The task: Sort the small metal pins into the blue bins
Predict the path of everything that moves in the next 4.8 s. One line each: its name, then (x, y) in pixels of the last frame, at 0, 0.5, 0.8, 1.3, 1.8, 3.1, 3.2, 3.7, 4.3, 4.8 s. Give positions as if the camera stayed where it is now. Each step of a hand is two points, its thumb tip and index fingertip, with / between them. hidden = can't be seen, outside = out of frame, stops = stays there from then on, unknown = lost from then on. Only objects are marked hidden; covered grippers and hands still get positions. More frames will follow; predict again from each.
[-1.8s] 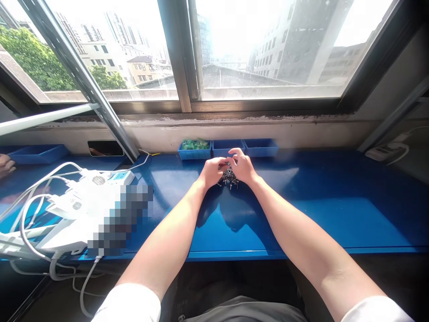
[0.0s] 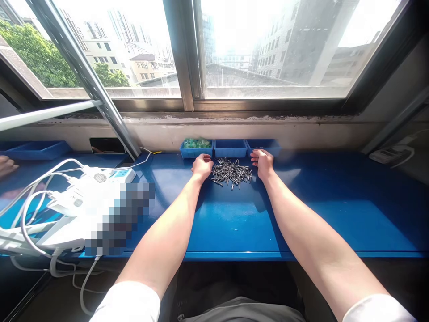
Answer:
small metal pin: hidden hidden hidden hidden (238, 162) (227, 160) (227, 160) (247, 146) (250, 148) hidden
left hand: (213, 163)/(211, 158) (215, 164)/(215, 162) (216, 164)/(216, 163) (217, 164)/(216, 163) (217, 164)/(216, 163) (226, 156)/(223, 154) (227, 157)/(224, 154) (211, 154)/(209, 152) (209, 157)/(208, 154) (211, 158)/(210, 156)
right hand: (255, 152)/(253, 151) (242, 164)/(241, 164) (238, 166)/(240, 165) (238, 166)/(239, 166) (237, 163)/(240, 166) (232, 156)/(228, 166) (232, 156)/(228, 165) (247, 153)/(245, 151) (251, 156)/(251, 149) (247, 160)/(246, 160)

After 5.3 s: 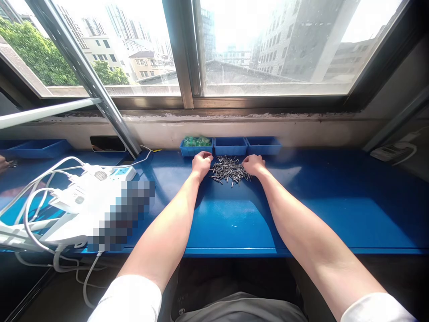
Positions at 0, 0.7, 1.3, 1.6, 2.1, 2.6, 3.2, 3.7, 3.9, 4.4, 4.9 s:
small metal pin: hidden (241, 154) (231, 158) (229, 157) (231, 157) (255, 143) hidden hidden hidden hidden hidden
left hand: (212, 157)/(213, 156) (215, 157)/(215, 155) (232, 165)/(232, 161) (225, 161)/(229, 161) (222, 158)/(226, 157) (217, 156)/(219, 155) (217, 159)/(219, 156) (223, 162)/(221, 158) (226, 165)/(223, 160) (225, 164)/(223, 160) (229, 164)/(230, 160)
right hand: (243, 164)/(244, 166) (243, 153)/(240, 153) (232, 154)/(234, 157) (231, 157)/(231, 157) (235, 159)/(235, 162) (257, 147)/(256, 149) (257, 148)/(257, 148) (239, 161)/(240, 161) (238, 165)/(240, 165) (238, 161)/(237, 161) (234, 159)/(232, 157)

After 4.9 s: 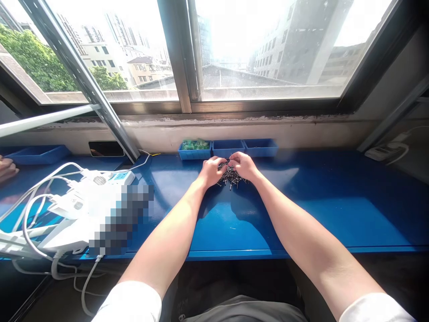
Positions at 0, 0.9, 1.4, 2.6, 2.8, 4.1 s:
small metal pin: (228, 160) (228, 161) (252, 146) hidden hidden hidden
left hand: (227, 166)/(228, 162) (222, 161)/(225, 158) (215, 162)/(218, 156) (218, 164)/(221, 162) (218, 165)/(221, 163) (222, 161)/(224, 164)
right hand: (232, 162)/(230, 160) (232, 163)/(233, 165) (252, 150)/(253, 153) (237, 165)/(238, 165) (234, 166)/(235, 166) (232, 163)/(230, 164)

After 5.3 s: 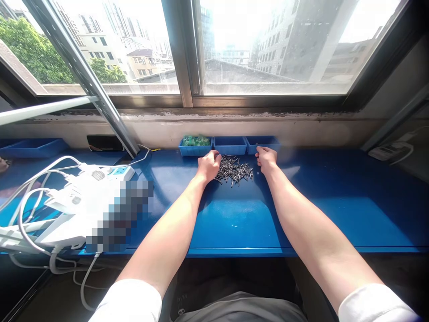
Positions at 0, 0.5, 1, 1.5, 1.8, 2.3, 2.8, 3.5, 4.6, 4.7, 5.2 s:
small metal pin: hidden hidden hidden (226, 162) (228, 161) (230, 158) (227, 157) (233, 152) hidden hidden hidden
left hand: (220, 155)/(220, 154) (223, 162)/(221, 158) (225, 165)/(225, 163) (225, 165)/(225, 162) (225, 165)/(224, 161) (230, 162)/(230, 160) (228, 161)/(229, 161) (226, 160)/(225, 158) (217, 161)/(219, 161) stops
right hand: (256, 147)/(256, 149) (241, 160)/(240, 159) (232, 164)/(233, 164) (230, 164)/(227, 163) (231, 163)/(229, 163) (234, 159)/(232, 157) (234, 161)/(229, 157) (239, 158)/(235, 149) (246, 159)/(246, 141) (247, 158)/(247, 142) (246, 160)/(241, 157)

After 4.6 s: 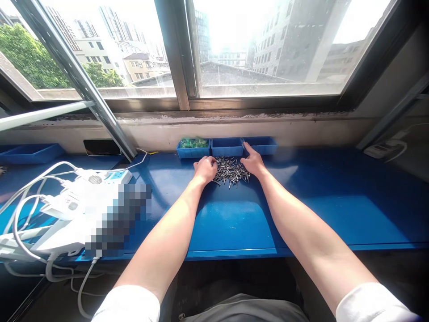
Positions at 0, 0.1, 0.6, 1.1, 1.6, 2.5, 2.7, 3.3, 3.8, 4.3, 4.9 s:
right hand: (244, 160)/(243, 142) (245, 160)/(244, 143) (243, 161)/(238, 158) (247, 164)/(246, 162) (241, 155)/(241, 157) (248, 154)/(244, 152) (248, 153)/(245, 153) (238, 161)/(240, 146) (243, 159)/(240, 156) (239, 162)/(237, 161) (245, 163)/(241, 162)

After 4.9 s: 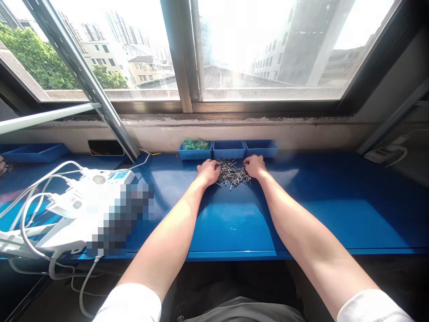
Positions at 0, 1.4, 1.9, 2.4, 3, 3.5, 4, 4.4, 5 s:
small metal pin: (243, 164) (233, 154) (244, 144) (244, 145) hidden hidden hidden hidden hidden
left hand: (219, 166)/(220, 168) (222, 162)/(222, 157) (218, 162)/(220, 159) (219, 163)/(220, 160) (228, 172)/(224, 166) (227, 172)/(226, 167) (226, 167)/(225, 162) (225, 165)/(228, 166) (225, 164)/(223, 162)
right hand: (246, 165)/(242, 165) (239, 160)/(235, 154) (241, 162)/(242, 147) (244, 161)/(242, 150) (235, 166)/(234, 164) (236, 168)/(238, 170) (233, 165)/(231, 164) (230, 165)/(228, 164) (231, 162)/(229, 161)

